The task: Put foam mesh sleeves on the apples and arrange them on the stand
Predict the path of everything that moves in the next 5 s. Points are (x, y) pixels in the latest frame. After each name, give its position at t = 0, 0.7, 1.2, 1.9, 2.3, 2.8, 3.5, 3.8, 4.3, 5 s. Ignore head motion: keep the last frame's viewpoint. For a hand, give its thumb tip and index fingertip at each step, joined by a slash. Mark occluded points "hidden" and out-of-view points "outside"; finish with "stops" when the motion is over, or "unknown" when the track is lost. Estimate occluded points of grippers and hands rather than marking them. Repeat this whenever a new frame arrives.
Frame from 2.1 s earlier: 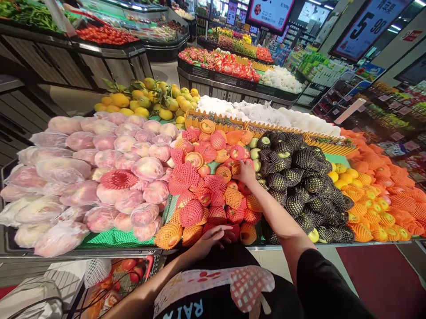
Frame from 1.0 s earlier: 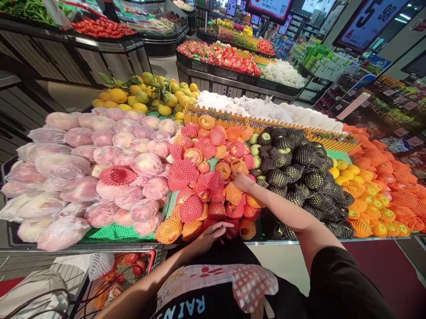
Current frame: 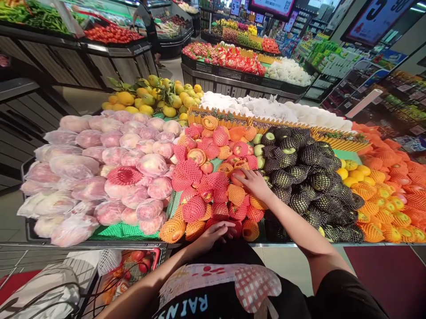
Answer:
red apple: (233, 229) (225, 231) (225, 231) (228, 205) (234, 202) (231, 202) (236, 208) (239, 213) (238, 219) (238, 201)
pink foam mesh sleeve: (214, 182) (214, 182) (211, 182) (251, 193) (252, 212) (236, 222) (235, 210) (239, 213) (238, 219) (235, 203)
left hand: (229, 228)/(236, 228) (223, 233)/(230, 219) (218, 226)/(226, 213) (229, 214)/(232, 196) (231, 211)/(236, 196) (229, 210)/(228, 217) (226, 199)/(225, 203) (226, 206)/(226, 206) (227, 205)/(225, 206) (217, 194)/(217, 195)
right hand: (244, 182)/(234, 174) (230, 240)/(215, 227) (216, 183)/(220, 183) (259, 185)/(260, 187) (254, 205)/(255, 205) (239, 212)/(240, 212) (244, 196)/(244, 201) (248, 200)/(250, 203) (246, 204)/(238, 204) (240, 204)/(236, 200)

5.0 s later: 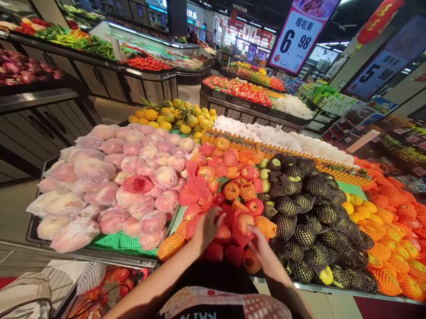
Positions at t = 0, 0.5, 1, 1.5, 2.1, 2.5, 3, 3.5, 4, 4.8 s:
red apple: (243, 224) (256, 173) (228, 153) (230, 156) (221, 172) stops
pink foam mesh sleeve: (240, 226) (256, 174) (228, 154) (230, 157) (221, 172) stops
pink foam mesh sleeve: (197, 189) (201, 188) (203, 182) (193, 189) (234, 225) (251, 231) (247, 228) (259, 231) (265, 235) (257, 241)
red apple: (218, 198) (218, 198) (218, 198) (218, 198) (218, 198) (218, 198) (218, 198) (220, 198) (216, 194) (231, 227)
left hand: (223, 214)/(223, 215) (198, 196)/(199, 185) (199, 189)/(199, 185) (188, 197)/(187, 192) (226, 216)/(230, 216) (245, 233)/(244, 232) (240, 235)/(237, 233) (223, 203)/(225, 199) (218, 205)/(219, 197) (233, 236)/(229, 223)
right hand: (246, 228)/(242, 223) (252, 178)/(261, 168) (225, 157)/(230, 144) (226, 153)/(232, 147) (244, 221)/(238, 223) (255, 235)/(252, 230) (249, 235)/(246, 232) (262, 236)/(264, 234) (268, 241)/(268, 241) (265, 235)/(257, 244)

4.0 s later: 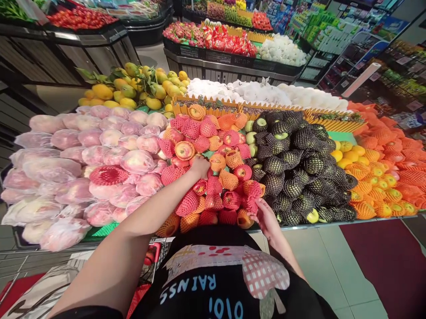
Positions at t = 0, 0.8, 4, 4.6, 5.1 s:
pink foam mesh sleeve: (252, 197) (243, 203) (221, 196) (224, 202) (213, 172)
red apple: (204, 168) (221, 196) (216, 193) (224, 202) (214, 173)
left hand: (206, 179)/(206, 170) (221, 203)/(217, 193) (207, 182)/(218, 189) (224, 199)/(221, 199) (179, 168)/(180, 169)
right hand: (255, 201)/(256, 201) (250, 197)/(244, 206) (234, 191)/(233, 185) (230, 199)/(228, 196) (209, 181)/(211, 162)

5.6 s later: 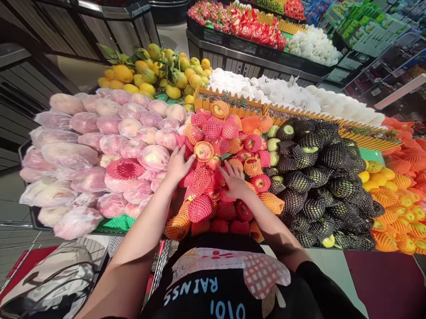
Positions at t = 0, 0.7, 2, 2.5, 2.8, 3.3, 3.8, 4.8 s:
pink foam mesh sleeve: (202, 181) (259, 215) (275, 235) (274, 235) (273, 235) (274, 257) (265, 241) (265, 263)
red-yellow apple: (204, 151) (205, 153) (200, 155) (201, 159) (212, 172) (239, 209) (242, 206) (242, 205)
left hand: (193, 154)/(188, 146) (205, 161)/(209, 142) (202, 162)/(197, 153) (206, 163)/(192, 150) (205, 158)/(214, 165) (230, 198)/(241, 202) (232, 202)/(244, 213) (264, 255)/(262, 252)
right hand: (224, 191)/(219, 167) (261, 207)/(265, 207) (274, 228)/(273, 220) unknown

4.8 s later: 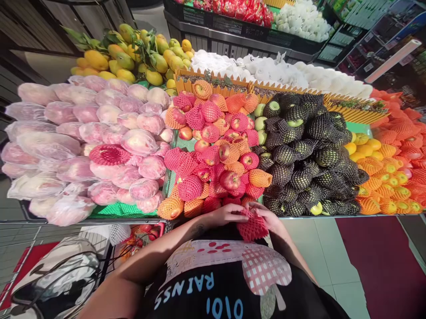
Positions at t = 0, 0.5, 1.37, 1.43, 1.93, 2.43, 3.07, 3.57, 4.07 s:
pink foam mesh sleeve: (252, 226) (235, 184) (232, 194) (231, 194) (232, 204) (238, 193) (217, 128) (210, 122) hidden
red-yellow apple: (230, 180) (235, 184) (232, 194) (231, 194) (233, 205) (238, 193) (218, 128) (210, 122) hidden
red-yellow apple: (202, 146) (202, 146) (202, 146) (202, 146) (202, 146) (202, 146) (198, 140) (190, 137) (147, 136)
left hand: (250, 219)/(250, 218) (228, 173)/(227, 177) (221, 182)/(231, 189) unknown
right hand: (254, 209)/(248, 208) (242, 172)/(242, 178) (246, 182)/(243, 185) (246, 182)/(243, 186) (238, 184)/(237, 189) (232, 202)/(241, 178) (209, 136)/(223, 115) (203, 130)/(214, 116) unknown

